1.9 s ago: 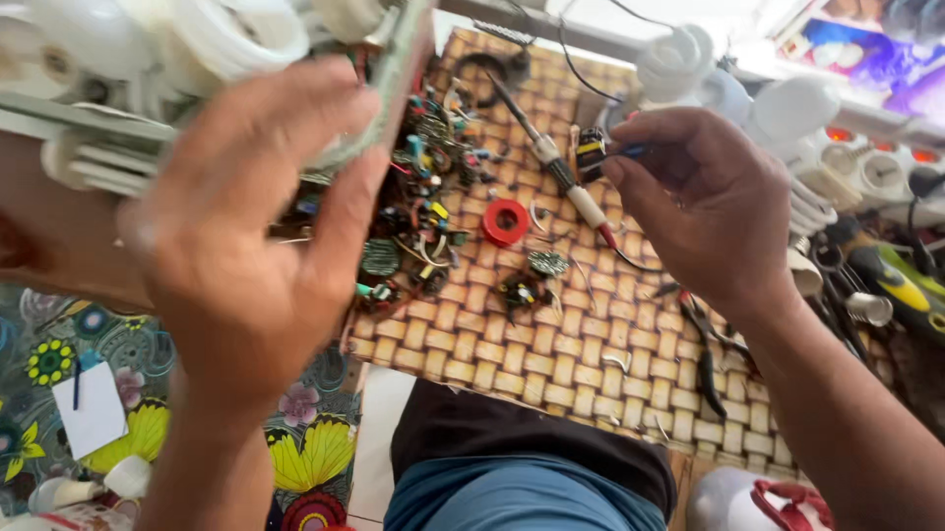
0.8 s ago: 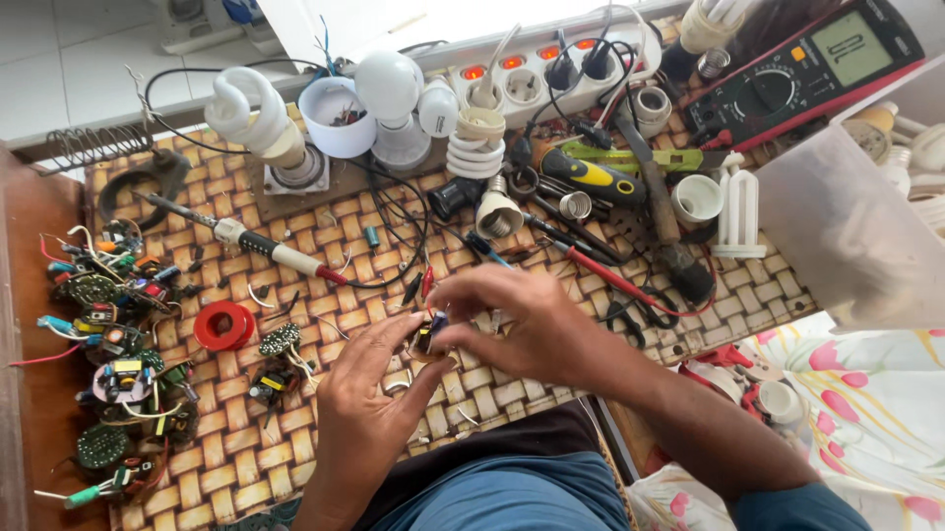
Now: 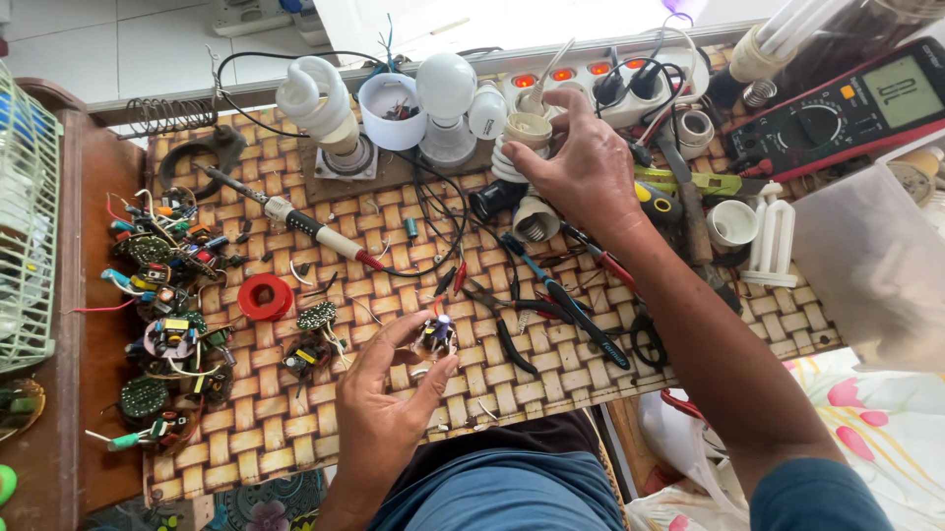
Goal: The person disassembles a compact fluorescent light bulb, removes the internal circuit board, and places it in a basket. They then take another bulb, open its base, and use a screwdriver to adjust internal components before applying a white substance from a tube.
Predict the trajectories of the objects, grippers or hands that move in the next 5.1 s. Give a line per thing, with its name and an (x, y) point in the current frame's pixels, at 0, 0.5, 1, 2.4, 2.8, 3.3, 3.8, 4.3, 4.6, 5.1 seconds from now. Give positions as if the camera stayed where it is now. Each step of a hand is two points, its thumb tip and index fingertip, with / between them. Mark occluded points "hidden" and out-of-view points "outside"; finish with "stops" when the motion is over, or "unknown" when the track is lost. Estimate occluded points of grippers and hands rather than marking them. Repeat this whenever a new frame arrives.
small round circuit board with yellow transformer: (437, 336) (454, 352) (449, 350) hidden (442, 355) stops
spiral CFL bulb with open base: (521, 145) (504, 151) (481, 302) (403, 372) (319, 395) (168, 467) (131, 508) (155, 497) (197, 460) (218, 466)
left hand: (452, 363)/(426, 315) (471, 365)/(447, 325) (470, 368)/(443, 324) (430, 386)/(387, 338) (393, 392)/(315, 349) (269, 430)/(176, 404) (244, 454)/(152, 439) (188, 476)/(206, 407) (196, 426)/(250, 376) (209, 414)/(297, 381)
right hand: (506, 149)/(546, 98) (503, 185)/(522, 103) (500, 339)/(514, 248) (443, 402)/(435, 340) (382, 407)/(365, 347) (256, 450)/(229, 393) (233, 468)/(205, 422) (258, 468)/(240, 421) (281, 469)/(274, 400) (316, 469)/(310, 416)

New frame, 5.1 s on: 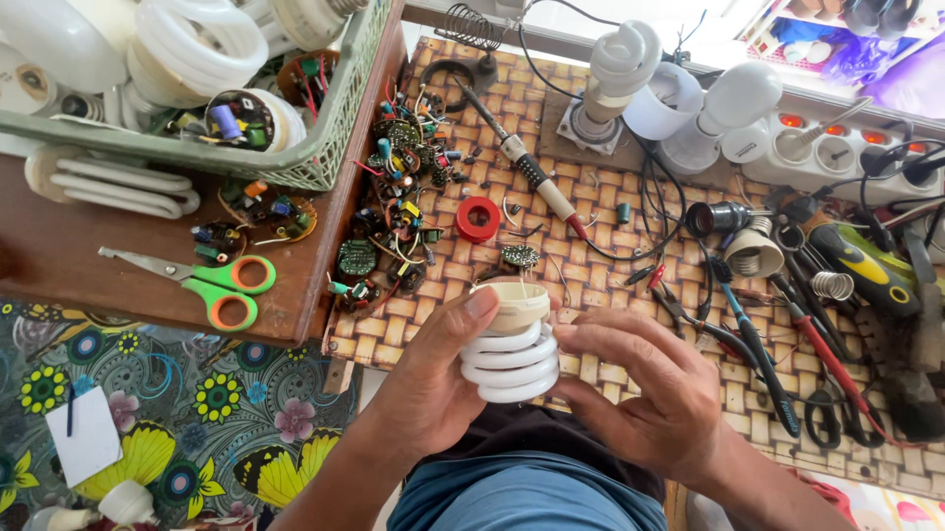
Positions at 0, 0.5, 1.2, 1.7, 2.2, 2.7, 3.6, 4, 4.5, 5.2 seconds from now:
spiral CFL bulb with open base: (509, 341) (566, 331) (688, 317) (751, 343) (767, 355) (734, 362) (535, 343) (416, 329) (326, 278) (291, 262)
left hand: (487, 294)/(548, 301) (580, 327)/(588, 296) (727, 349)/(706, 297) (790, 383)/(769, 332) (804, 394)/(781, 335) (767, 399)/(748, 338) (588, 358)/(543, 307) (474, 331)/(415, 291) (383, 278)/(315, 232) (342, 259)/(276, 215)
right hand: (555, 384)/(567, 336) (609, 366)/(624, 326) (737, 355)/(760, 323) (814, 380)/(825, 352) (831, 392)/(840, 364) (781, 382)/(785, 359) (627, 310)/(609, 300) (523, 267)/(503, 261) (418, 218)/(393, 212) (366, 235)/(351, 229)

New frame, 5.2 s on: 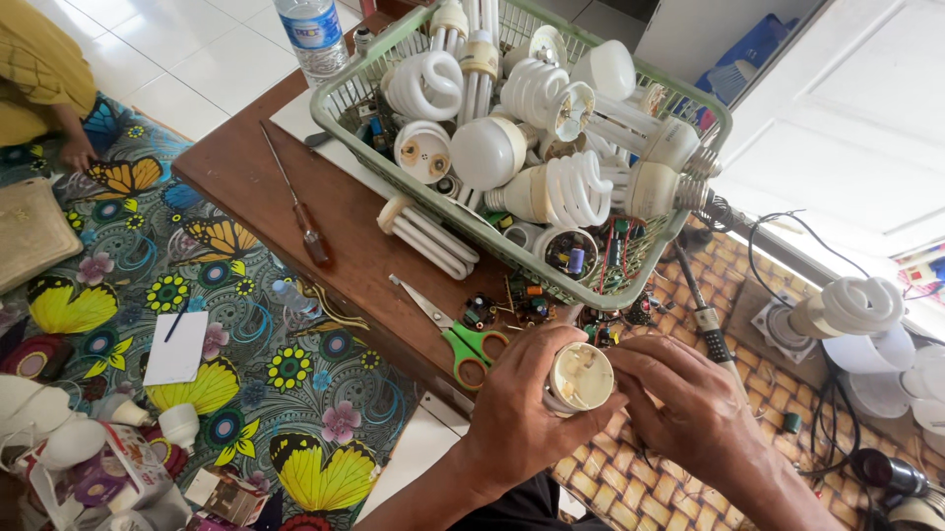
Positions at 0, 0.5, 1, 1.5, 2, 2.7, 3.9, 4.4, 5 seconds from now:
spiral CFL bulb with open base: (577, 379) (578, 397) (584, 412) (506, 419) (432, 409) (434, 472) outside outside outside
left hand: (622, 398)/(581, 339) (620, 415)/(583, 355) (631, 428)/(588, 367) (554, 433)/(504, 375) (476, 424)/(426, 370) (480, 490)/(428, 429) outside/(641, 519) outside/(714, 521) outside/(726, 527)
right hand: (620, 371)/(606, 359) (641, 386)/(632, 366) (625, 400)/(613, 385) (564, 403)/(550, 390) (511, 394)/(494, 368) (525, 441)/(498, 413) outside outside outside

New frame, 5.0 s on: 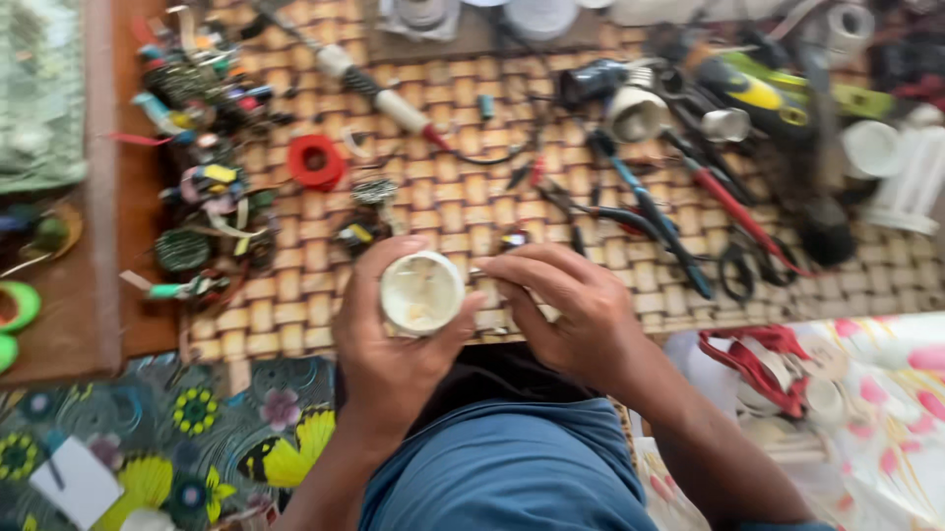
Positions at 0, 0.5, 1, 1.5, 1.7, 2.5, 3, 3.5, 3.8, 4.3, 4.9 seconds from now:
spiral CFL bulb with open base: (422, 292) (430, 291) (438, 294) (449, 294) (455, 295) (438, 290) (232, 155) hidden hidden hidden hidden
left hand: (476, 297)/(413, 249) (478, 291)/(423, 246) (474, 288)/(432, 246) (488, 294)/(442, 246) (495, 296)/(448, 246) (493, 294)/(427, 239) (305, 140)/(227, 73) unknown
right hand: (500, 283)/(484, 268) (490, 290)/(476, 272) (497, 294)/(480, 272) (506, 290)/(488, 272) (509, 291)/(493, 270) (503, 280)/(485, 270) (493, 209)/(474, 201) outside unknown

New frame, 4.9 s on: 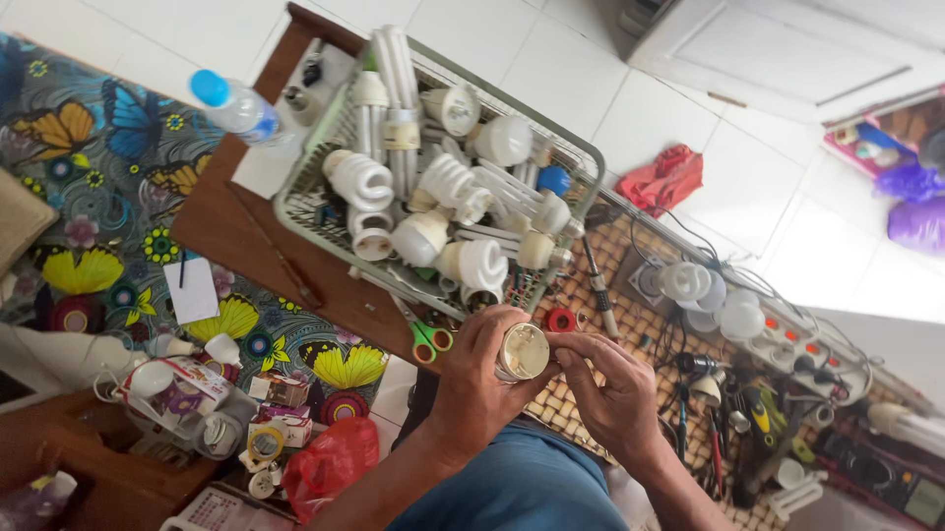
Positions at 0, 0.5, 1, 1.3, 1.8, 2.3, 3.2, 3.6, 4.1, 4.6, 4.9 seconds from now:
spiral CFL bulb with open base: (521, 353) (640, 375) (688, 386) (689, 382) (614, 328) (582, 283) (570, 261) (567, 266) (566, 267) (567, 270) (578, 287)
small clear plastic bag: hidden hidden hidden hidden hidden hidden hidden hidden (539, 239) (551, 224) (573, 226)
left hand: (561, 361)/(525, 317) (669, 385)/(650, 347) (709, 399)/(695, 360) (710, 392)/(695, 353) (647, 337)/(617, 297) (616, 288)/(583, 254) (604, 264)/(566, 233) (599, 267)/(562, 238) (597, 265)/(563, 238) (598, 270)/(565, 241) (611, 288)/(576, 255)
right hand: (562, 351)/(548, 340) (670, 380)/(657, 370) (716, 393)/(702, 382) (714, 387)/(700, 378) (649, 294)/(643, 285) (578, 244)/(589, 214) (571, 216)/(574, 209) (562, 239)/(563, 241) (559, 245)/(563, 255) (563, 228)/(569, 222) (603, 227)/(592, 218)

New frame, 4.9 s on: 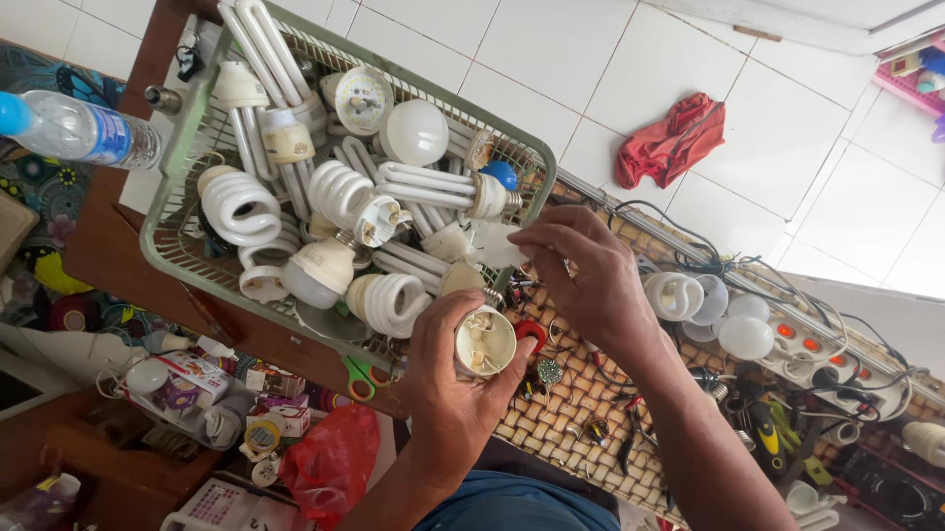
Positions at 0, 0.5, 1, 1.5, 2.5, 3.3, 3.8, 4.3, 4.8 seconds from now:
spiral CFL bulb with open base: (483, 342) (497, 364) (522, 372) (533, 378) (558, 416) (546, 468) (559, 484) (570, 486) (575, 494)
small thin white tube: hidden hidden hidden (543, 289) (603, 393) (594, 450) (587, 474) (594, 482) (590, 490)
left hand: (531, 338)/(478, 299) (543, 362)/(496, 321) (566, 372)/(522, 331) (573, 380)/(535, 341) (581, 417)/(561, 393) (571, 472)/(551, 448) (582, 482)/(566, 464) (591, 493)/(578, 464) (588, 495)/(581, 471)
right hand: (530, 247)/(515, 235) (526, 265)/(523, 250) (537, 279)/(524, 256) (557, 304)/(550, 287) (612, 393)/(608, 388) (596, 453)/(593, 432) (590, 476)/(590, 468) (588, 488)/(604, 480) (601, 496)/(595, 491)

